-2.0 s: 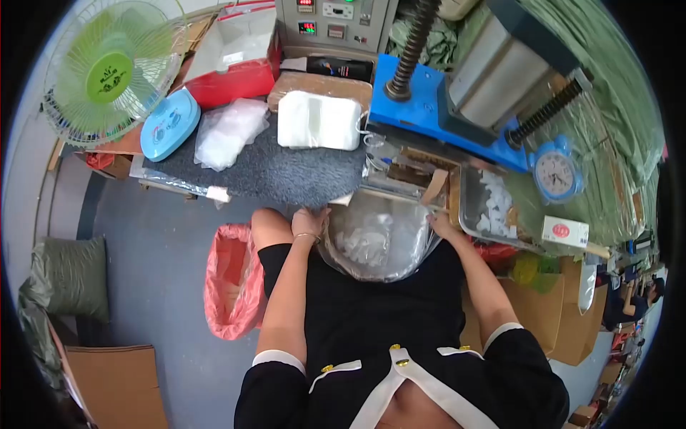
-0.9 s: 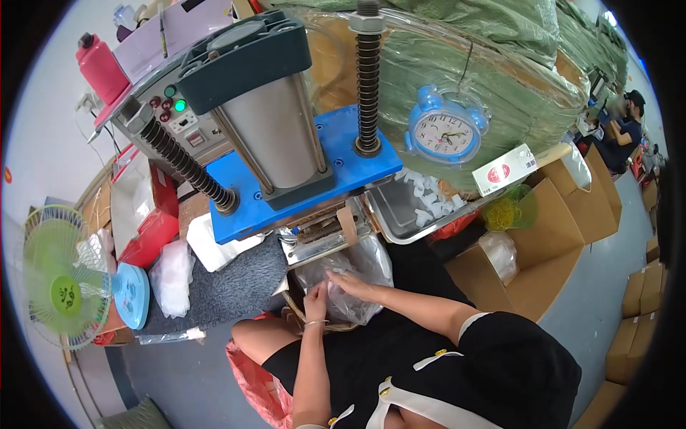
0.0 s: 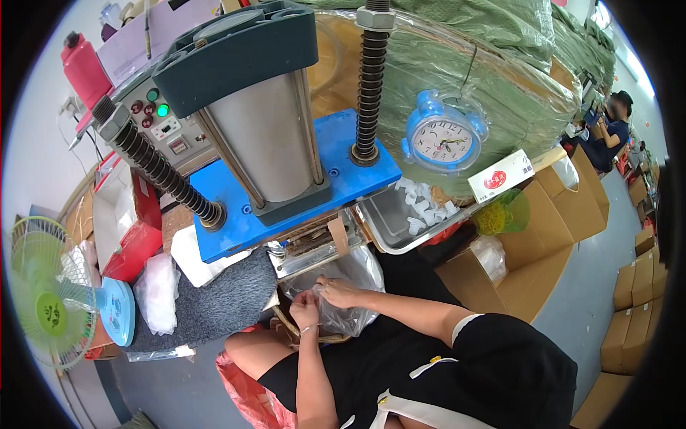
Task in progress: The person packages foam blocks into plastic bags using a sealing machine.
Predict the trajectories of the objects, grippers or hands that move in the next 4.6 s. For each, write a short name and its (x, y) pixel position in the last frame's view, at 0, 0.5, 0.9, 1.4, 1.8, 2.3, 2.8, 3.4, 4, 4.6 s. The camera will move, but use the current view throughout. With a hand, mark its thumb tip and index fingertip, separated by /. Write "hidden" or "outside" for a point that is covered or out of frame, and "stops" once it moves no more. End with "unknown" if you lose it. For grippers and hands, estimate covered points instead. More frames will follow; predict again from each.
left hand: (310, 292)/(311, 291) (321, 301)/(321, 302) (312, 292)/(317, 290) (290, 290)/(297, 289) (298, 284)/(307, 283) (297, 286)/(298, 288) (317, 285)/(316, 287) (304, 276)/(315, 283) (312, 285)/(318, 289) (297, 291)/(301, 293)
right hand: (321, 293)/(322, 291) (318, 306)/(325, 309) (330, 306)/(327, 299) (343, 292)/(349, 295) (310, 290)/(313, 294) (313, 279)/(309, 281) (316, 291)/(314, 293) (313, 291)/(311, 290) (321, 289)/(319, 286) (322, 323)/(323, 321)

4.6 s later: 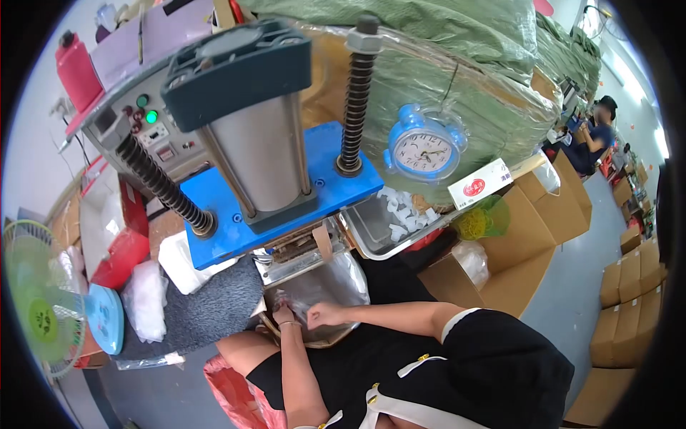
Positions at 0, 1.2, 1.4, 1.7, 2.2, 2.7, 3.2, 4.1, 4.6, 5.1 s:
filled clear plastic bag: (311, 300) (378, 345) (565, 272) (576, 239) (481, 254) stops
clear plastic liner bag: hidden hidden hidden hidden hidden hidden (355, 277) (316, 301) (324, 308) (316, 307)
left hand: (282, 297)/(286, 300) (519, 418)/(534, 398) outside/(534, 414) outside outside (360, 326)/(362, 322) (348, 258)/(346, 262) (246, 326)/(246, 320) (278, 344)/(268, 339) (291, 310)/(285, 307)
right hand: (308, 328)/(309, 326) (437, 371)/(431, 354) (585, 296)/(583, 269) (576, 253)/(580, 253) (360, 255)/(362, 242) (353, 217)/(349, 209) (356, 273)/(354, 264) (371, 262)/(368, 252) (356, 270)/(355, 261) (325, 287)/(313, 274)

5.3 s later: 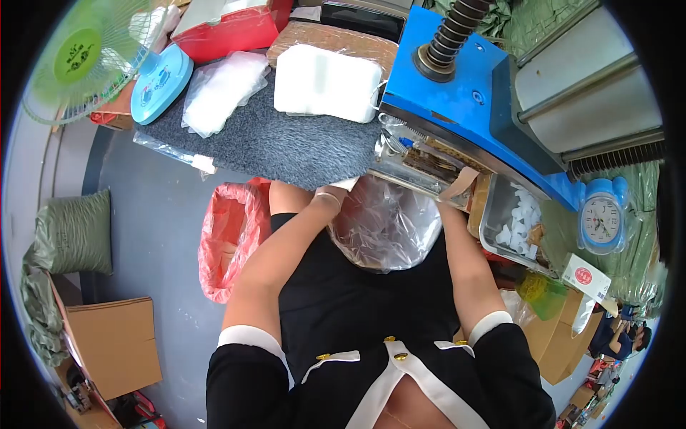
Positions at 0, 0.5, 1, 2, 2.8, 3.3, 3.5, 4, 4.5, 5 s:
clear plastic liner bag: (386, 225) (384, 226) (379, 204) stops
stack of flat plastic pouches: hidden hidden hidden (234, 228) (326, 331) (296, 299) (291, 298) (315, 301) (272, 278) (323, 89)
left hand: (353, 187)/(355, 167) (350, 176)/(349, 164) (262, 258)/(261, 252) (225, 235)/(223, 229) (298, 352)/(295, 302) (274, 317)/(291, 288) (272, 314)/(288, 288) (278, 313)/(291, 289) (263, 294)/(259, 268) (310, 118)/(285, 90)
right hand: (407, 181)/(409, 168) (378, 225)/(378, 213) (507, 228)/(509, 224) (544, 208)/(543, 213) (329, 327)/(332, 325) (279, 286)/(286, 291) (273, 283)/(281, 290) (326, 295)/(336, 301) (439, 290)/(441, 295) (410, 299)/(409, 303)

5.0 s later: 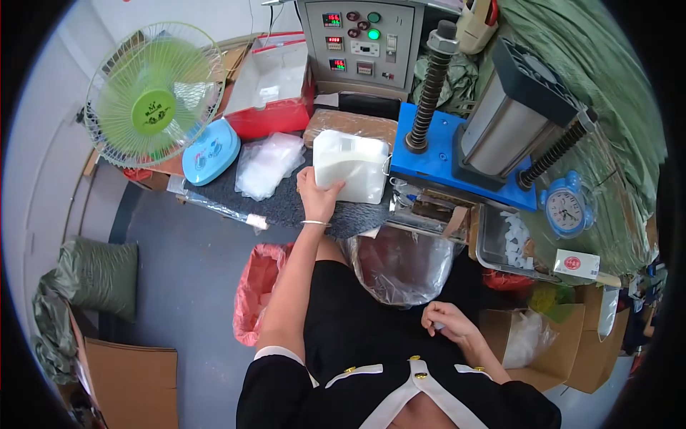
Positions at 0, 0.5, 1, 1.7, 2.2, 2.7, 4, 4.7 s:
stack of flat plastic pouches: (347, 163) (340, 177) stops
stack of flat plastic pouches: hidden hidden hidden hidden hidden (312, 304) (307, 302) (263, 286)
red plastic sack: (260, 293) (260, 293) (285, 300) (291, 302) (298, 306) (305, 308) (302, 307) (276, 295)
left hand: (340, 186)/(321, 165) (274, 296)/(266, 288) (305, 316)/(305, 317) (295, 303)/(295, 302) (308, 307)/(299, 304) (314, 309)/(304, 305) (297, 304)/(299, 308) (253, 285)/(266, 279)
right hand: (428, 314)/(428, 319) (527, 229)/(526, 231) (539, 220)/(541, 230) (552, 220)/(556, 226) (541, 224)/(543, 222) (560, 214)/(562, 216) (552, 196)/(556, 201) (538, 228)/(542, 235)

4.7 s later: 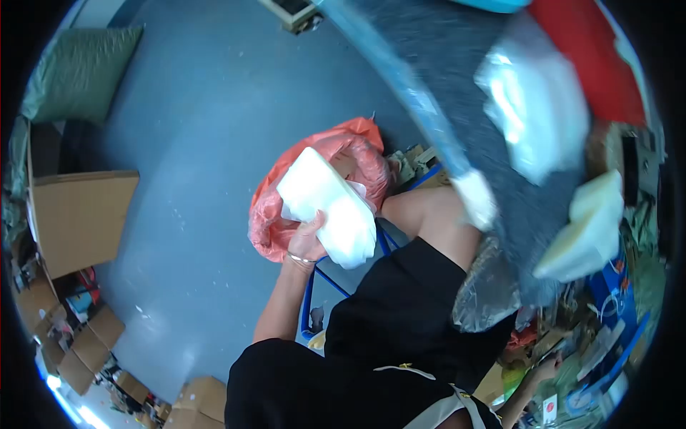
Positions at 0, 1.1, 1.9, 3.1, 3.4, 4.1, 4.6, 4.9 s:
stack of flat plastic pouches: (328, 208) (549, 114) (576, 141) stops
clear plastic pouch: hidden hidden hidden (544, 381) (545, 375) (550, 351) (544, 354) (544, 354)
small white plastic spout: hidden hidden hidden (540, 370) (564, 358) (568, 321) hidden hidden
left hand: (319, 211)/(338, 196) (565, 130)/(547, 98) (538, 334)/(563, 326) (541, 371)/(543, 364) (532, 356)/(527, 350) (550, 335)/(542, 334) (556, 318)/(581, 299) (542, 313)/(553, 309)
right hand: (560, 351)/(555, 353) (559, 351)/(554, 350) (551, 371)/(550, 367) (535, 373)/(543, 363) (562, 362)/(568, 353) (556, 358)/(562, 354) (554, 341)/(560, 338) (552, 345)/(558, 342)

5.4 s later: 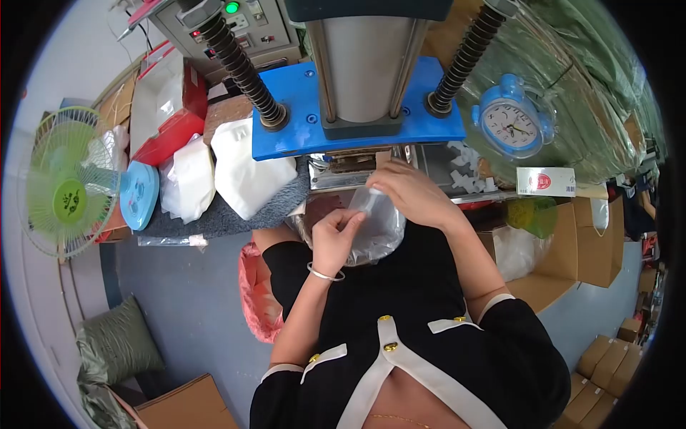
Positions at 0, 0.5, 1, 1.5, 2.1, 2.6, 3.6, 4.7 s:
clear plastic pouch: (372, 214) (362, 196) (353, 214) hidden hidden hidden hidden hidden
clear plastic pouch: hidden hidden (283, 213) (359, 209) (366, 196) (362, 201) hidden hidden
clear plastic pouch: hidden hidden hidden hidden hidden (289, 199) (359, 196) hidden
small white plastic spout: (376, 189) (354, 164) hidden hidden hidden hidden hidden hidden
small white plastic spout: hidden hidden (440, 158) (371, 177) hidden hidden hidden hidden
left hand: (363, 216)/(359, 217) (352, 178)/(355, 189) (306, 219)/(296, 205) (361, 214)/(357, 213) (349, 179)/(351, 185) (307, 209)/(298, 199) (357, 194)/(358, 196) (362, 205)/(360, 210)
right hand: (381, 181)/(375, 174) (453, 162)/(456, 159) (436, 158)/(433, 146) (377, 177)/(370, 164) (431, 151)/(431, 135) (421, 136)/(420, 126) (414, 158)/(416, 147) (368, 180)/(368, 167)

